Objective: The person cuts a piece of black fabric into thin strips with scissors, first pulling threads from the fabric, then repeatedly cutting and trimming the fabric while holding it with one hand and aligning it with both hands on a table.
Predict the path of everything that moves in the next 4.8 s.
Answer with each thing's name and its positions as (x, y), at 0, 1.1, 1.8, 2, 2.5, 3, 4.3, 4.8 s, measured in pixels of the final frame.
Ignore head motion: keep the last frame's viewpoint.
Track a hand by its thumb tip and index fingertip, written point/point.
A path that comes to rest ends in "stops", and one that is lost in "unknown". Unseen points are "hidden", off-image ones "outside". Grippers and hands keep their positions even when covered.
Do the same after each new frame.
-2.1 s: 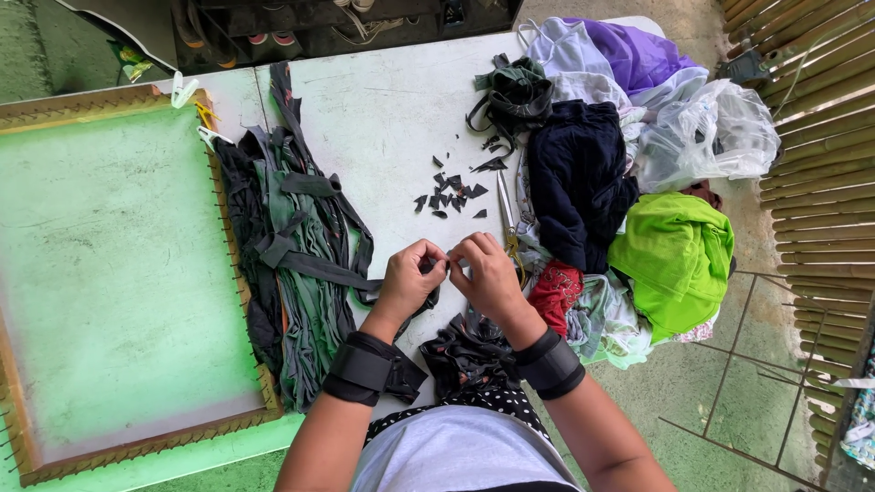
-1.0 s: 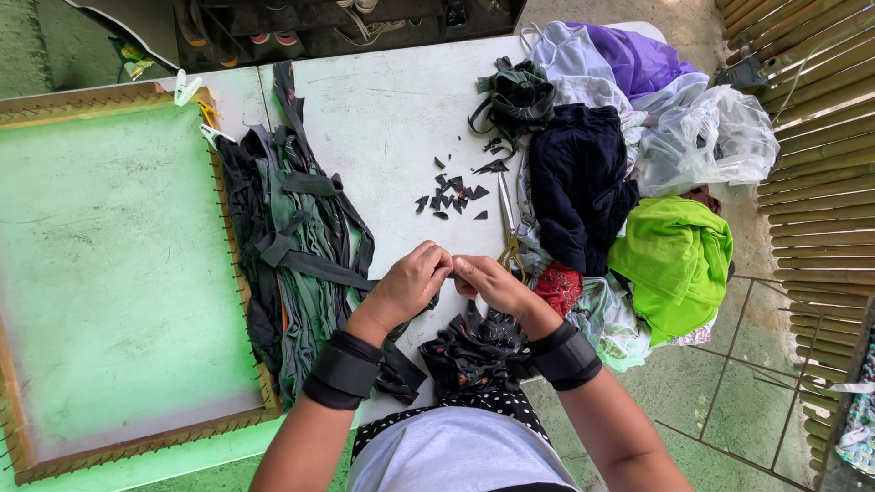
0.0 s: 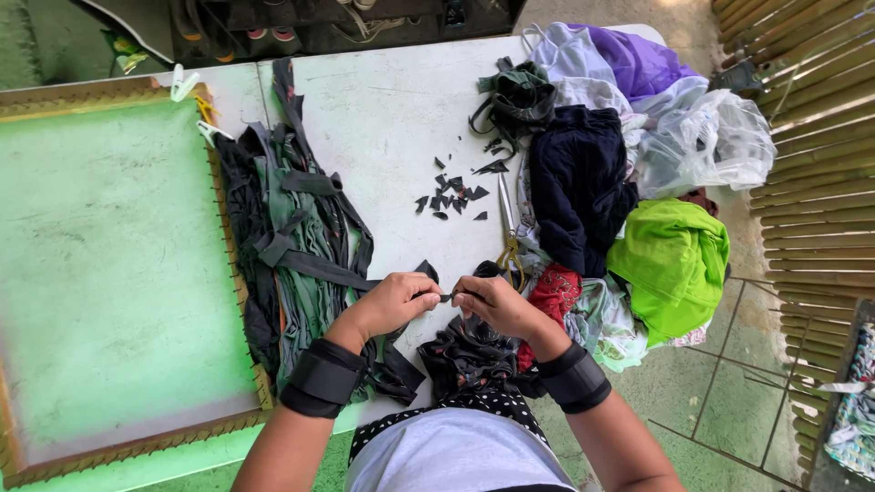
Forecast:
gold-handled scissors: (510, 234) (510, 234) (510, 234) (510, 234) (510, 234) (510, 234) (482, 247) (457, 258)
black patterned fabric strip: (446, 297) (453, 308) (447, 295) (447, 298) (450, 259) (451, 246) (425, 272) (432, 269)
left hand: (436, 300)/(437, 296) (448, 308)/(444, 320) (445, 307)/(444, 311) (450, 315)/(441, 317) (444, 264)/(455, 262) (447, 253)/(452, 255) (418, 241)/(419, 240) (439, 238)/(437, 238)
right hand: (456, 298)/(458, 302) (459, 314)/(482, 313) (449, 307)/(455, 302) (448, 305)/(455, 299) (444, 277)/(440, 274) (449, 265)/(450, 274) (489, 302)/(499, 251) (465, 314)/(466, 263)

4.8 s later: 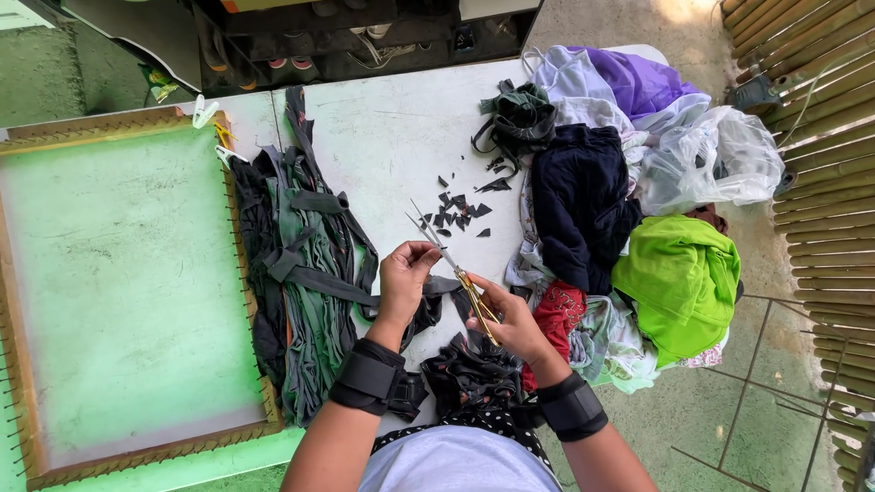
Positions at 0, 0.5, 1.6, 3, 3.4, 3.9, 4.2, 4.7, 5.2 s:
gold-handled scissors: (457, 271) (465, 271) (456, 229) (488, 262) (513, 247) (504, 252) stops
black patterned fabric strip: (433, 282) (437, 264) (444, 264) (435, 245) (420, 262) (445, 279) (430, 273) (418, 320) (445, 314)
left hand: (440, 252)/(438, 251) (429, 251)/(428, 251) (447, 278)/(448, 273) (433, 256)/(433, 253) (405, 282)/(401, 270) (448, 298)/(439, 275) (332, 303)/(333, 298) (412, 324)/(417, 310) (401, 347)/(393, 346)
right hand: (466, 326)/(467, 275) (467, 315)/(471, 275) (453, 272)/(464, 237) (478, 299)/(492, 272) (508, 285)/(518, 254) (448, 298)/(440, 254) (570, 247)/(557, 251) (427, 332)/(422, 284) (509, 339)/(514, 315)

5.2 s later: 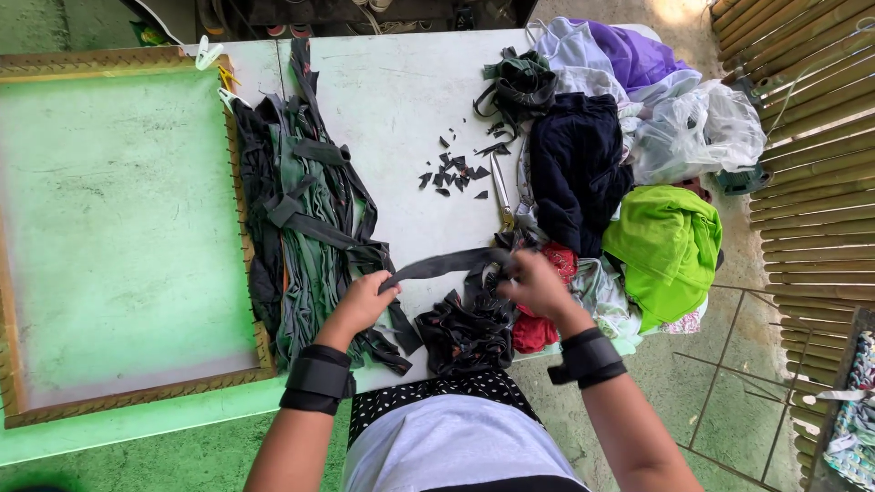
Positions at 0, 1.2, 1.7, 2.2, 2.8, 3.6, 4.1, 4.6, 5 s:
black patterned fabric strip: (444, 262) (435, 270) (417, 262) (396, 294) stops
tangled bundle of black strips: (465, 332) (455, 300) (439, 233) (454, 304) (442, 330) stops
dark fabric strip: (327, 234) (327, 234) (327, 234) (327, 234) (327, 234) (309, 192) (400, 204) (410, 200) (409, 211)
small black fabric scraps: (454, 174) (454, 174) (454, 174) (454, 174) (459, 181) (454, 149) stops
left hand: (399, 290)/(391, 290) (426, 315)/(426, 277) (428, 303)/(430, 281) (386, 274)/(385, 270) (380, 292)/(372, 267) (362, 254)/(359, 242) (393, 245)/(385, 245) (301, 224)/(295, 219) (312, 224)/(302, 207)
right hand: (505, 288)/(511, 266) (475, 327)/(442, 322) (464, 256)/(452, 237) (471, 319)/(446, 255) (474, 220)/(450, 206) (407, 253)/(399, 235) (486, 185)/(479, 193) (565, 205)/(558, 218) (505, 236)/(509, 232)

